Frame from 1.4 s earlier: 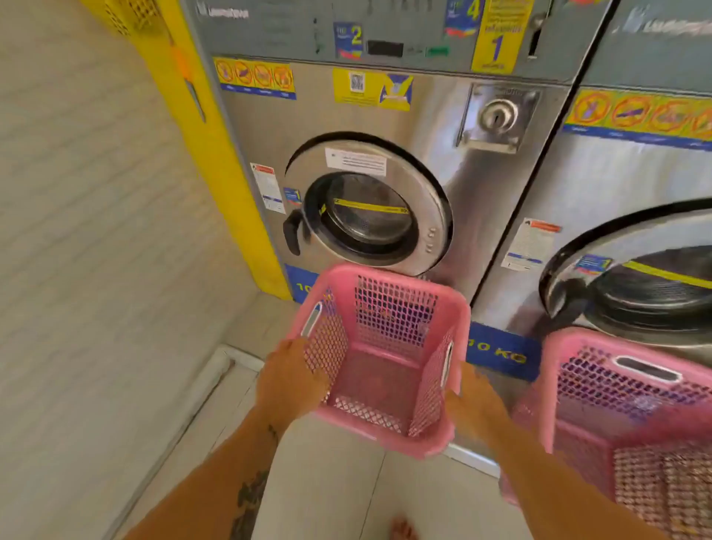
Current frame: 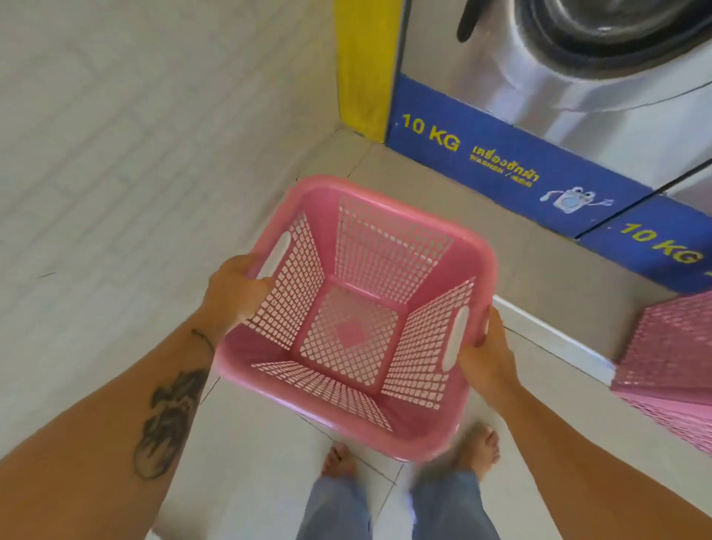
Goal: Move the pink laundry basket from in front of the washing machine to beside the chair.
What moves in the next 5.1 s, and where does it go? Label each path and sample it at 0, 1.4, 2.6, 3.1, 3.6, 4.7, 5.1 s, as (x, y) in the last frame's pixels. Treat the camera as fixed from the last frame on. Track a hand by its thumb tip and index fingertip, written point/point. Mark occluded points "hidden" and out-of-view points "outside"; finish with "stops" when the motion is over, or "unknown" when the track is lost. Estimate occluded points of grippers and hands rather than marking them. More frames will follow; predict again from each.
pink laundry basket: (358, 317) (454, 342) stops
pink laundry basket: (671, 367) (671, 367) (674, 326) (625, 372) (537, 428) (509, 432) (509, 432)
left hand: (271, 275)/(259, 249) outside outside (635, 437)/(658, 380) (483, 471)/(503, 415) outside outside
right hand: (467, 350)/(478, 304) outside outside outside outside outside outside

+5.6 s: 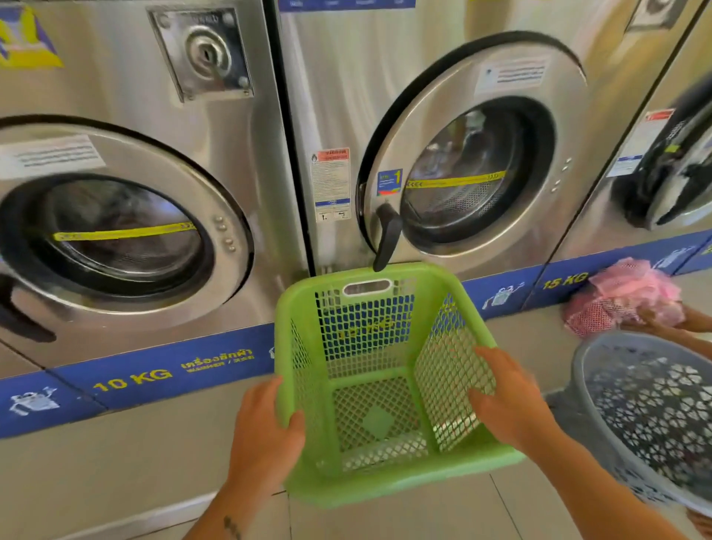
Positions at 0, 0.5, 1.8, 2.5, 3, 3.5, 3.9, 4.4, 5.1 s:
green laundry basket: (389, 379) (395, 382) outside outside outside stops
left hand: (298, 418)/(288, 380) (290, 425)/(287, 380) outside outside outside unknown
right hand: (469, 398)/(475, 356) (494, 412)/(498, 360) outside outside outside unknown

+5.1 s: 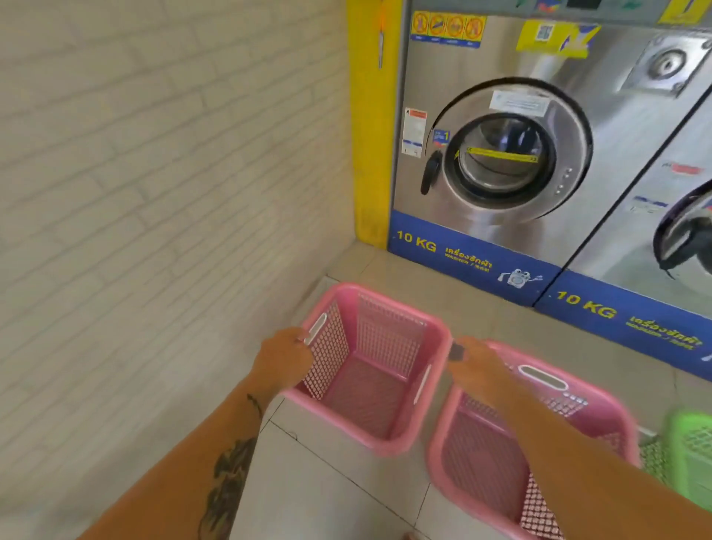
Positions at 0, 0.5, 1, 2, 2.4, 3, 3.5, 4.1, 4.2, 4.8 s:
pink laundry basket: (367, 365) (364, 367) (364, 369) (298, 463) outside outside hidden hidden hidden hidden
left hand: (300, 347)/(309, 342) (308, 342)/(308, 326) (304, 346)/(309, 319) outside/(94, 478) outside unknown
right hand: (450, 369)/(452, 357) (414, 382)/(423, 363) (416, 391)/(420, 360) (417, 421)/(396, 367) outside outside unknown

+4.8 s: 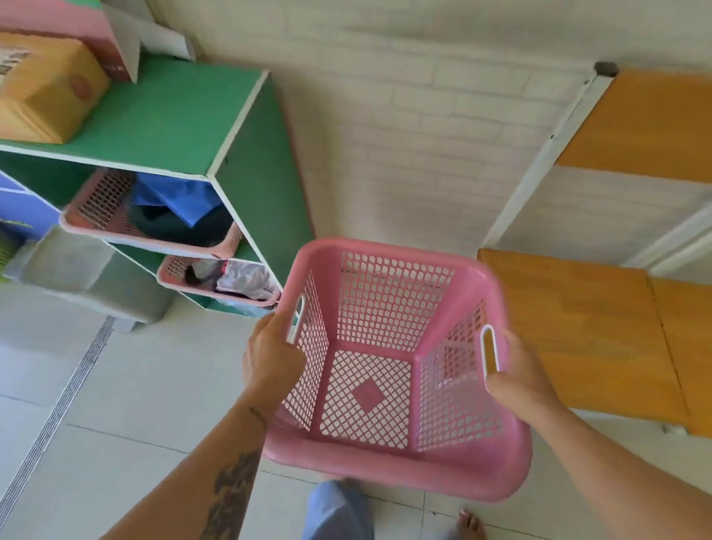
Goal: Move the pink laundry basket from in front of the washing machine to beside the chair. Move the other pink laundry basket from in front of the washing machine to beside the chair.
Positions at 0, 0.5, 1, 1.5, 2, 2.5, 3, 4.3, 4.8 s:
pink laundry basket: (393, 367) (378, 318) (377, 327) (401, 361) stops
left hand: (283, 350)/(294, 299) (306, 311)/(311, 266) (310, 318)/(314, 298) (549, 431)/(558, 390) unknown
right hand: (487, 378)/(491, 326) (442, 336)/(458, 299) (444, 357)/(449, 320) outside unknown

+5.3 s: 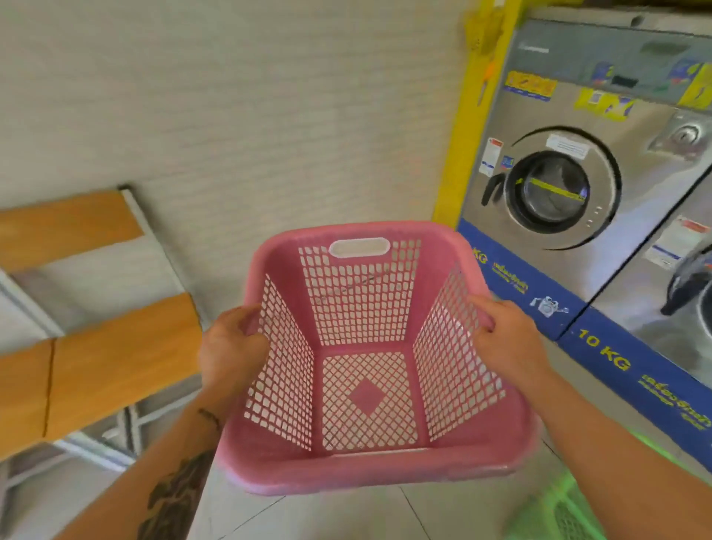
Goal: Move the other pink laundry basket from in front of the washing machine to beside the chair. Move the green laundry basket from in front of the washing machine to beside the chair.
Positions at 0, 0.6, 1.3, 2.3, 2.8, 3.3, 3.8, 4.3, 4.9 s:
pink laundry basket: (373, 359) outside outside outside outside outside stops
left hand: (257, 329)/(259, 304) outside unknown
right hand: (485, 334)/(469, 299) outside outside outside outside outside outside outside outside

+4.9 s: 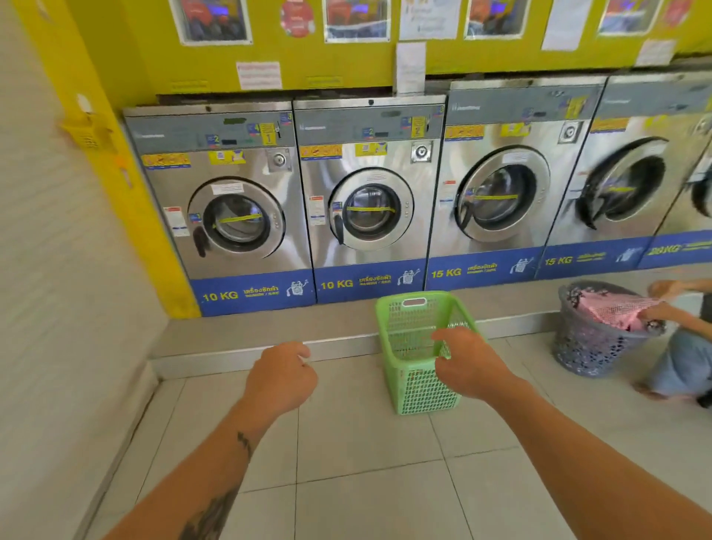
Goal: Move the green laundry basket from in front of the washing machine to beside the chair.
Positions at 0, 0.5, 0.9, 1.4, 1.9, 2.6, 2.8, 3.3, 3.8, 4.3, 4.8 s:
green laundry basket: (425, 351) (425, 351) (425, 351) (425, 352) (412, 338) (351, 332) (317, 381) outside hidden hidden hidden
left hand: (306, 359)/(316, 346) (386, 281)/(387, 277) (404, 275)/(396, 268) (401, 333)/(389, 323) (383, 322)/(376, 312) (342, 341)/(318, 330) (329, 434)/(290, 422) unknown
right hand: (444, 358)/(435, 335) (470, 266)/(462, 256) (468, 266)/(461, 261) (464, 321)/(458, 311) (458, 302)/(446, 290) (393, 257)/(372, 248) (364, 287)/(336, 278) outside unknown

